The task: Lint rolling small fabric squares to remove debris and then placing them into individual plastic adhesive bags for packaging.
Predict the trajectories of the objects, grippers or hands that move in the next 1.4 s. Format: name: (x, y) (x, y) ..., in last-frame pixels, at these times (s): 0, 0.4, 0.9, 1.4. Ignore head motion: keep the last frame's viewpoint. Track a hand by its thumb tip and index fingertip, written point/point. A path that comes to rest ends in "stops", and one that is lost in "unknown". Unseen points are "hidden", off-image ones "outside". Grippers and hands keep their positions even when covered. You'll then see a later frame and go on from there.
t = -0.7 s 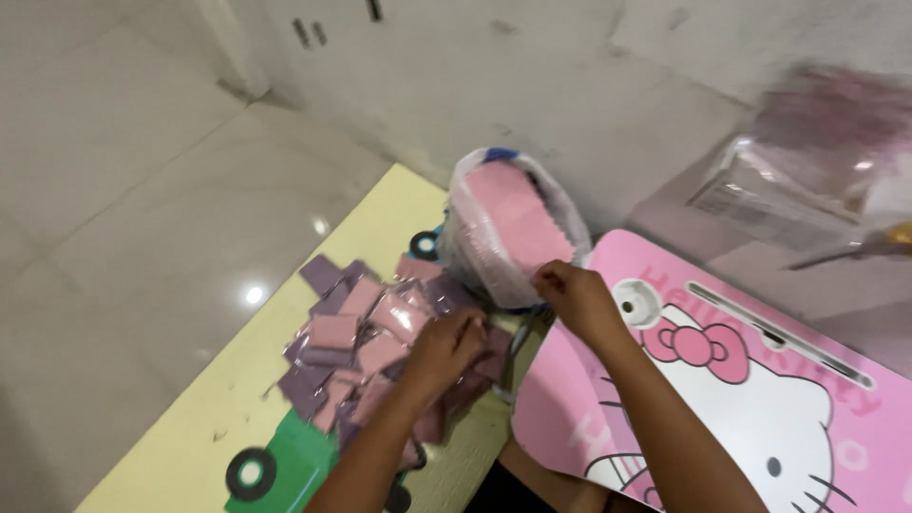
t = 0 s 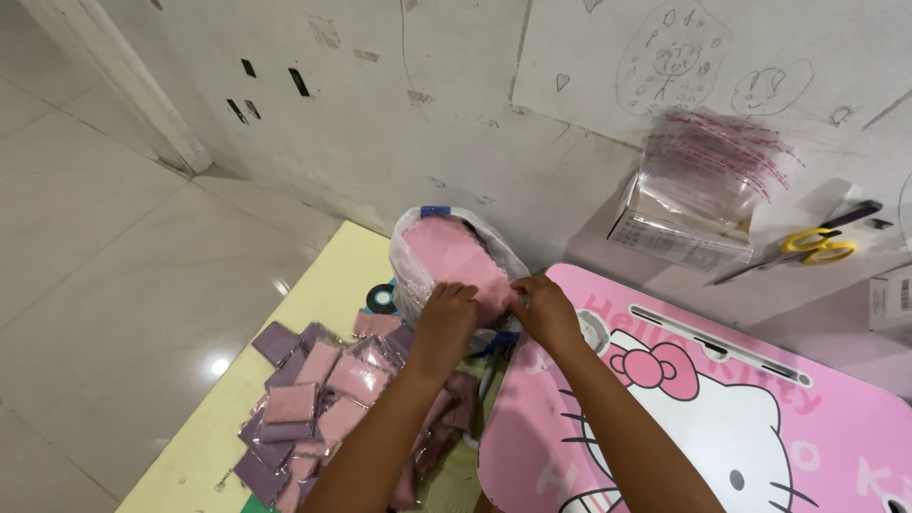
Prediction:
pink fabric square: (463, 266) (464, 263) (489, 275) (633, 398)
left hand: (474, 316)/(474, 316) (476, 310)/(478, 313) (510, 313)/(480, 263) (609, 398)/(618, 377)
right hand: (509, 301)/(514, 288) (504, 302)/(509, 283) (542, 277)/(518, 256) (689, 386)/(688, 368)

